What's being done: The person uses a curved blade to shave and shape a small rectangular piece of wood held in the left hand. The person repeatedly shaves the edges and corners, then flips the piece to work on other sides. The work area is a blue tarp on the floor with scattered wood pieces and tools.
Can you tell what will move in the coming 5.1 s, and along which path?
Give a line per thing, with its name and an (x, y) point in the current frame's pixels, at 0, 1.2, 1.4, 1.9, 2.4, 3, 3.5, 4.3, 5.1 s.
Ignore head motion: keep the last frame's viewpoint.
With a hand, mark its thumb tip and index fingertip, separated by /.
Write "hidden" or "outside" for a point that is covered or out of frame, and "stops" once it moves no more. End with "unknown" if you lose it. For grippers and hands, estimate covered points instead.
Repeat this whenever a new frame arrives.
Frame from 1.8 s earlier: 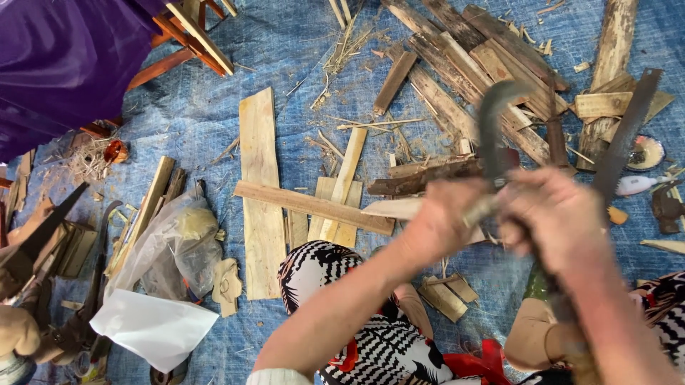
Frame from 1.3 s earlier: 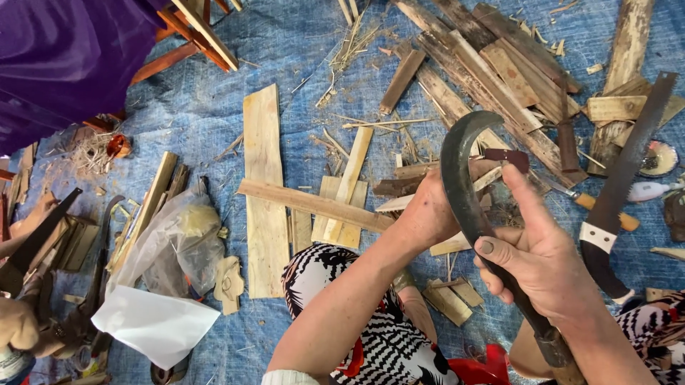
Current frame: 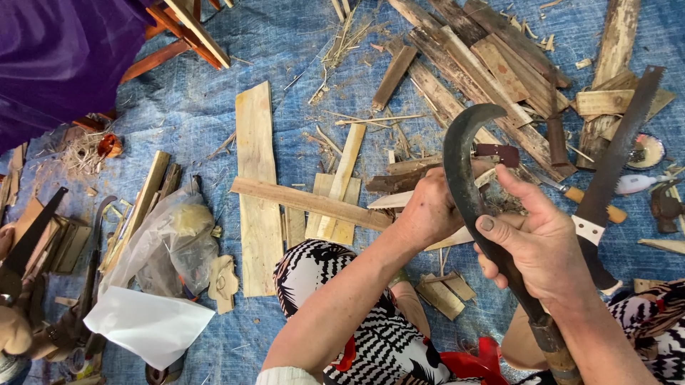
left hand: (487, 200)/(489, 167) (473, 194)/(482, 183) (477, 194)/(471, 200) (469, 191)/(469, 189) (471, 194)/(478, 182) (466, 181)/(484, 171) (481, 194)/(495, 179) (486, 192)/(494, 172) (491, 192)/(489, 189)
right hand: (480, 225)/(495, 166) (477, 222)/(491, 166) (481, 215)/(492, 168) (489, 219)/(496, 168) (482, 218)/(493, 167) (483, 221)/(498, 163) (493, 209)/(497, 175) (500, 214)/(504, 167) (494, 217)/(504, 171)

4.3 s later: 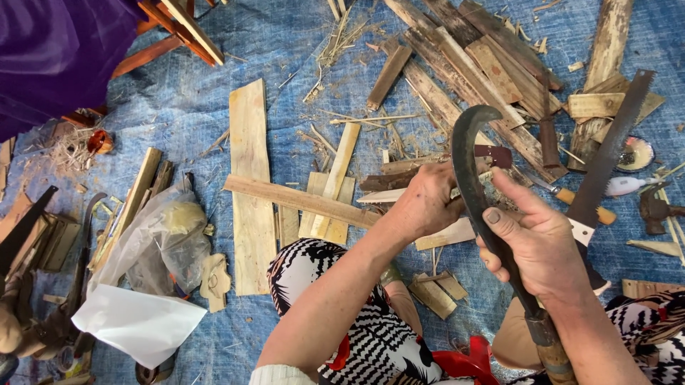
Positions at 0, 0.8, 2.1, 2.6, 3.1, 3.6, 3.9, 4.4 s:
curved billhook knife: (492, 240) (488, 241) (482, 237) (481, 240) (466, 222) (487, 208) (464, 221) (520, 221)
pale tapered wood slat: (430, 190) (434, 193) (421, 195) (425, 189) (416, 176) (411, 187) (413, 170) (385, 167)
left hand: (477, 193)/(486, 174) (482, 193)/(481, 190) (472, 200)/(472, 192) (459, 190)/(478, 169) (453, 174)/(466, 157) (454, 175)/(465, 158) (437, 172)/(449, 159) (415, 165)/(425, 139)
right hand: (491, 215)/(496, 169) (485, 219)/(496, 172) (476, 217)/(485, 173) (476, 222)/(485, 172) (454, 198)/(461, 154) (471, 161)/(472, 153) (447, 182)/(451, 154) (506, 180)/(485, 175)

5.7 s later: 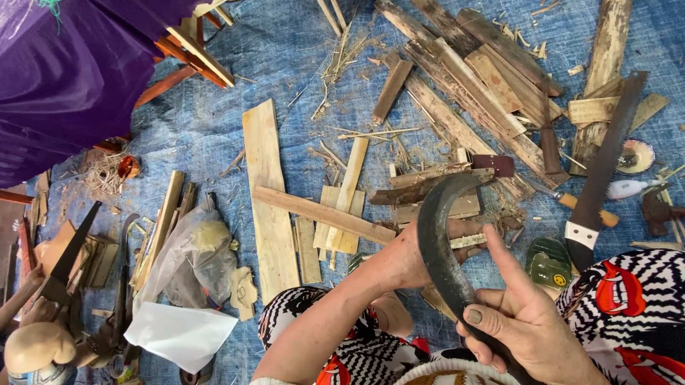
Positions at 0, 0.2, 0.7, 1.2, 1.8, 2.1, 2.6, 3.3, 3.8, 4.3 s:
curved billhook knife: (466, 307) (486, 293) (477, 300) (475, 295) (478, 298) (477, 296) (478, 300) (470, 300) stops
pale tapered wood slat: (444, 246) (422, 251) (430, 254) (405, 233) (413, 256) (403, 245) (413, 258) (398, 244) (396, 248) (400, 256)
left hand: (461, 262)/(473, 243) (466, 263)/(480, 243) (463, 270)/(483, 243) (466, 270)/(468, 249) (466, 288)/(477, 267) (460, 274)/(470, 242) (464, 286)/(478, 261) (455, 274)/(463, 243) (451, 274)/(464, 244) (463, 286)/(469, 262)
right hand: (475, 305)/(489, 229) (492, 300)/(492, 235) (485, 308)/(488, 242) (482, 301)/(488, 234) (489, 305)/(486, 256) (484, 302)/(480, 243) (489, 306)/(485, 267) (480, 305)/(476, 248) (477, 303)/(474, 247) (481, 310)/(478, 267)

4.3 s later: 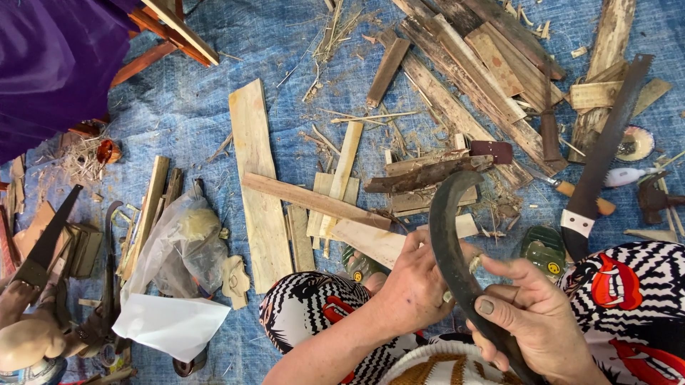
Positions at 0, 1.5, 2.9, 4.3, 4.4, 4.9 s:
pale tapered wood slat: (400, 251) (401, 274) (407, 276) (397, 275) (399, 269) (403, 261)
left hand: (465, 281)/(473, 259) (464, 311)/(475, 310) (460, 280)/(465, 277) (465, 301)/(467, 289) (467, 294)/(462, 286) (461, 277)/(463, 271)
right hand: (483, 305)/(480, 261) (485, 309)/(496, 300) (484, 296)/(477, 264) (490, 299)/(487, 283) (490, 292)/(484, 271) (489, 291)/(479, 253)

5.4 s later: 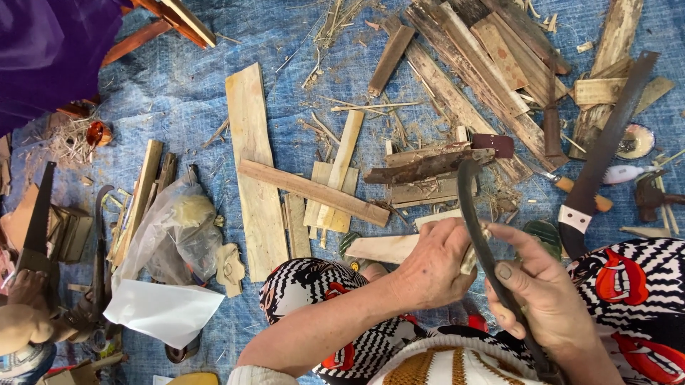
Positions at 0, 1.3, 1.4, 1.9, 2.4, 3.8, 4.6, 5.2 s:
curved billhook knife: (495, 276) (508, 293) (506, 293) (485, 288) (487, 285) (483, 287) (469, 294) (470, 295)
pale tapered wood slat: (412, 249) (413, 257) (413, 256) (392, 253) (392, 252) (380, 253) (409, 265) (384, 248)
left hand: (468, 263)/(486, 230) (466, 259)/(475, 256) (468, 254)/(474, 253) (466, 254)/(469, 250) (465, 255)/(452, 256) (472, 262)/(465, 251) (462, 289)/(473, 282) (460, 272)/(481, 257)
right hand: (499, 271)/(488, 229) (508, 280)/(481, 239) (508, 279)/(486, 230) (491, 285)/(476, 232) (491, 284)/(476, 235) (494, 290)/(483, 251) (474, 293)/(465, 257) (479, 302)/(471, 260)

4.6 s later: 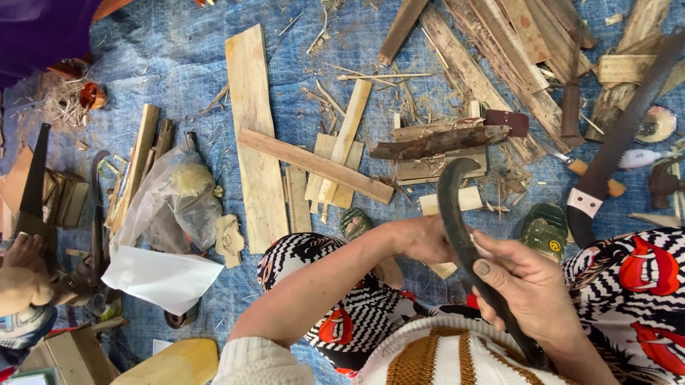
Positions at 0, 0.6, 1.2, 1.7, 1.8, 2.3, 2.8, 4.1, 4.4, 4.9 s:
curved billhook knife: (474, 274) (476, 274) (480, 277) (481, 257) (479, 254) (517, 238) (484, 261) (489, 258) (489, 258) (492, 249)
pale tapered wood slat: (412, 242) (388, 224) (380, 235) (367, 222) (364, 217) (371, 223) (368, 225) (392, 224) stops
left hand: (467, 268)/(478, 262) (466, 251)/(490, 236) (477, 259)/(491, 240) (464, 225)/(442, 236) (464, 224)/(437, 235) (468, 231)/(473, 226) (457, 255)/(470, 249) (472, 223)/(447, 227) (468, 224)/(465, 233) (472, 228)/(472, 235)
right hand: (480, 272)/(473, 236) (486, 282)/(480, 239) (493, 276)/(481, 253) (477, 269)/(478, 210) (475, 268)/(477, 208) (519, 253)/(494, 212) (488, 275)/(472, 210) (496, 283)/(489, 197) (494, 282)/(484, 196) (498, 275)/(487, 202)

